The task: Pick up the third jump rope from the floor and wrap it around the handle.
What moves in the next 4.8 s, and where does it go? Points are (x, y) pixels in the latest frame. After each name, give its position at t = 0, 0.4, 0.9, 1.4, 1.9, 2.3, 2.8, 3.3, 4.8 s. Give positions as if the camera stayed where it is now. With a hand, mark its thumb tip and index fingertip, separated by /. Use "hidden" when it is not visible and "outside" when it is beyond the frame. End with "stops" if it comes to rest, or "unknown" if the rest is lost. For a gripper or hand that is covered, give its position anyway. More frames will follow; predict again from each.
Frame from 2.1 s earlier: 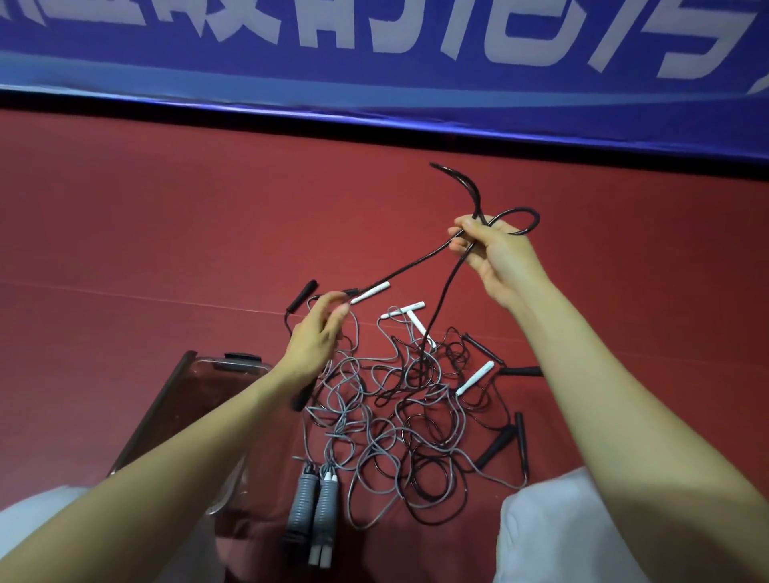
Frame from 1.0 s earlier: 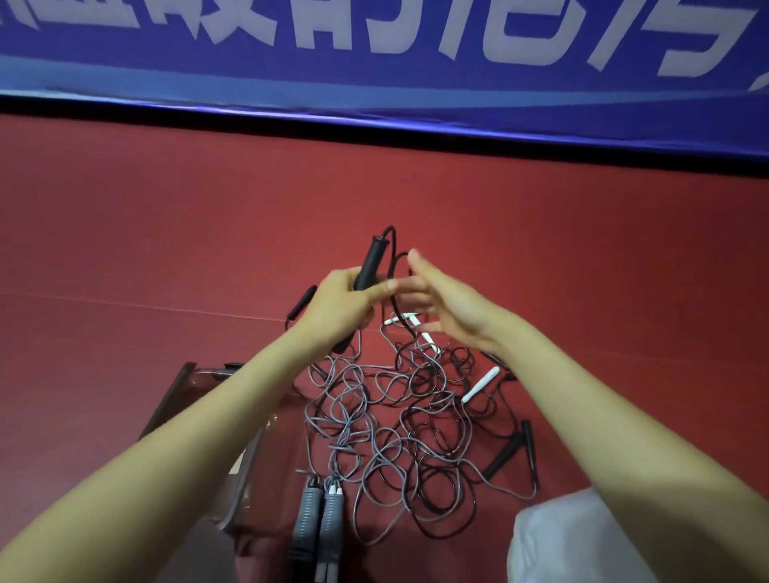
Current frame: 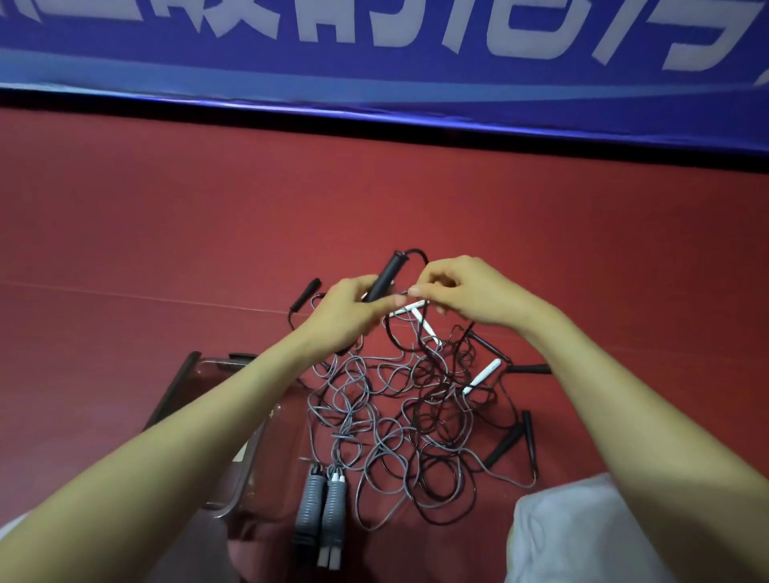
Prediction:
black jump rope with thick black handles: (389, 276) (385, 288) (393, 293) (375, 313) (389, 304) (409, 314) (390, 335) (383, 275) (394, 306)
left hand: (404, 297)/(392, 304) (341, 309)/(326, 293) (409, 314)/(404, 318) (357, 325)/(343, 313) (364, 286)/(349, 298) (425, 319)/(415, 328) (369, 327)/(357, 297) (348, 262)/(345, 267) (413, 313)/(415, 314)
right hand: (404, 290)/(419, 301) (445, 283)/(448, 293) (410, 299)/(422, 310) (438, 312)/(442, 326) (455, 340)/(464, 348) (418, 298)/(426, 313) (438, 313)/(439, 325) (473, 355)/(474, 366) (416, 290)/(425, 291)

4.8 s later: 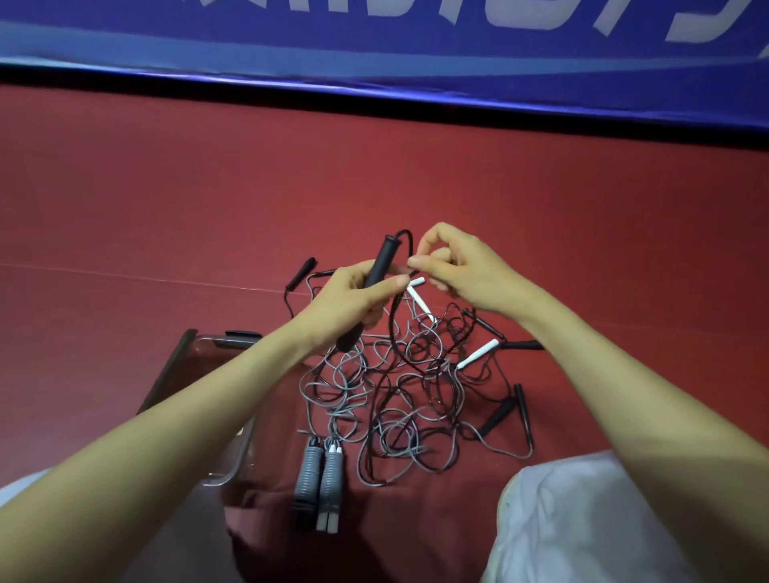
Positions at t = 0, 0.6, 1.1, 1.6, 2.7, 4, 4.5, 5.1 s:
black jump rope with thick black handles: (387, 276) (349, 292) (346, 262) (389, 277) (365, 269) (368, 251) (397, 285) (402, 283)
left hand: (406, 283)/(408, 284) (366, 301)/(358, 287) (328, 227)/(314, 237) (405, 291)/(396, 296) (360, 235)/(356, 247) (347, 244)/(340, 254) (381, 284)/(385, 281) (395, 269)/(396, 261)
right hand: (408, 260)/(418, 261) (437, 305)/(446, 313) (462, 320)/(459, 332) (406, 276)/(416, 292) (424, 337)/(425, 340) (435, 280)/(448, 285) (435, 241)/(432, 255) (401, 253)/(391, 259)

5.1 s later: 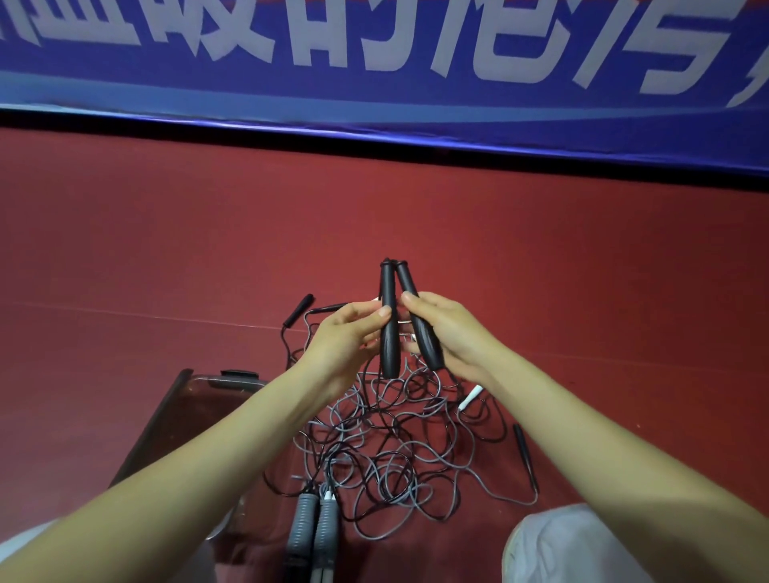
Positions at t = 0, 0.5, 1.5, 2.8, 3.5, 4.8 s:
black jump rope with thick black handles: (399, 327) (405, 325) (390, 337) (408, 270) (435, 289) (382, 317)
left hand: (392, 313)/(393, 305) (394, 315)/(379, 308) (354, 270)/(367, 279) (328, 281)/(316, 286) (431, 337)/(436, 351) (336, 266)/(315, 257)
right hand: (398, 298)/(388, 303) (391, 306)/(386, 307) (381, 336)/(351, 343) (449, 302)/(453, 306) (416, 255)/(416, 268) (362, 348)/(366, 337)

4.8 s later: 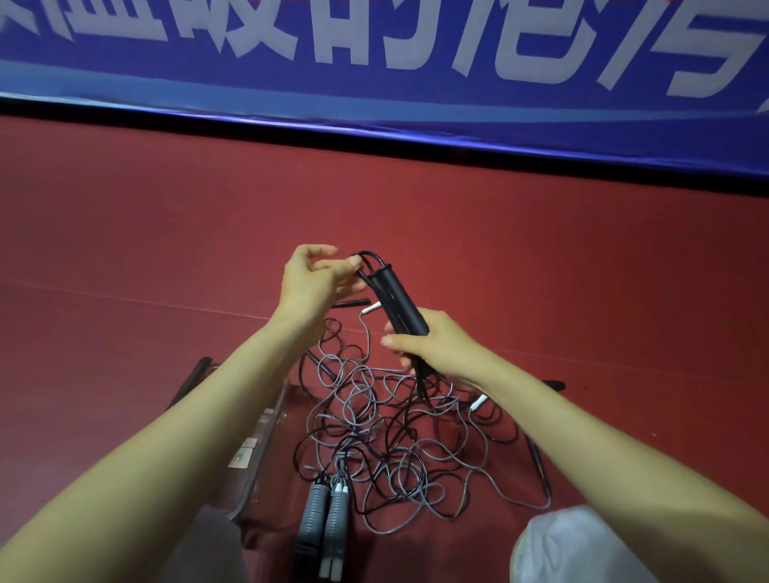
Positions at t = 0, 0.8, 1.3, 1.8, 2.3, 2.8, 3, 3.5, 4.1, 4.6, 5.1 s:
black jump rope with thick black handles: (402, 313) (405, 311) (414, 301) (411, 300) (409, 305) (402, 306) (404, 309) (395, 294) (456, 253) (400, 304) (370, 397)
left hand: (360, 261)/(339, 251) (406, 286)/(390, 293) (397, 265)/(395, 280) (383, 276)/(387, 284) (397, 280)/(399, 283) (399, 289)/(398, 292) (404, 290)/(404, 292) (395, 273)/(391, 268) (409, 312)/(397, 347) (390, 344)/(379, 337) (391, 361)/(378, 362)
right hand: (382, 343)/(386, 332) (418, 329)/(419, 303) (422, 320)/(426, 305) (389, 330)/(402, 308) (379, 326)/(378, 312) (378, 333)/(384, 304) (381, 339)/(376, 313) (377, 321)/(379, 310) (434, 264)/(441, 273) (390, 342)/(385, 331) (397, 431)/(390, 394)

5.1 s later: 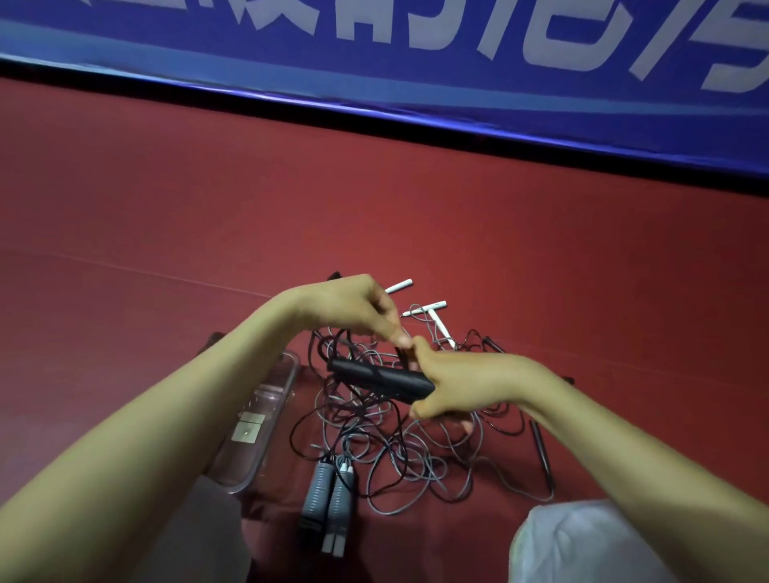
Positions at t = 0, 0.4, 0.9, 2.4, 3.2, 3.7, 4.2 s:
black jump rope with thick black handles: (387, 380) (420, 318) (449, 252) (413, 287) (431, 301) (438, 262) (416, 275)
left hand: (411, 345)/(396, 346) (420, 330)/(399, 353) (450, 277)/(466, 304) (411, 320)/(418, 314) (412, 291)/(401, 284) (436, 291)/(433, 292) (433, 316)/(425, 302)
right hand: (412, 415)/(406, 378) (452, 329)/(454, 291) (457, 280)/(477, 223) (434, 276)/(423, 264) (431, 307)/(441, 245) (438, 284)/(451, 231) (422, 280)/(420, 260)

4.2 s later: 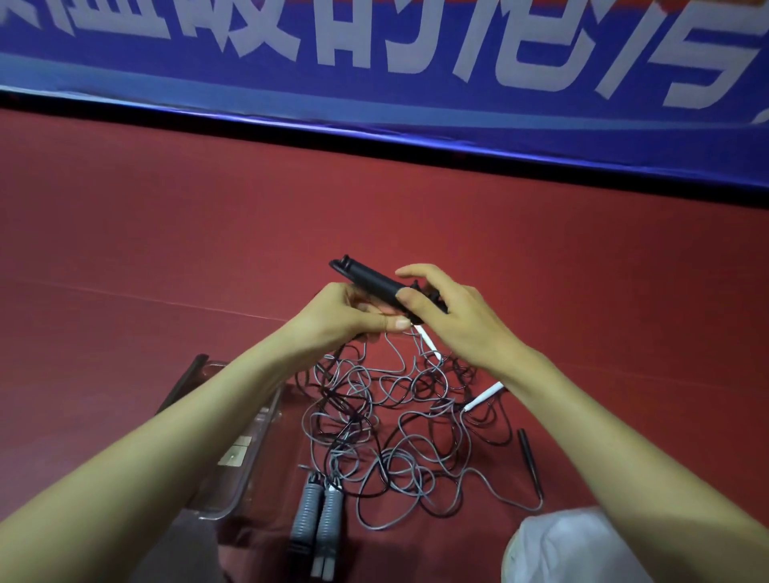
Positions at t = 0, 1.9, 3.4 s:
black jump rope with thick black handles: (390, 291) (411, 286) (419, 278)
left hand: (407, 330)/(401, 317) (362, 324)/(355, 314) (409, 306)/(419, 322)
right hand: (396, 295)/(394, 276) (427, 272)/(385, 299) (416, 295)/(425, 254)

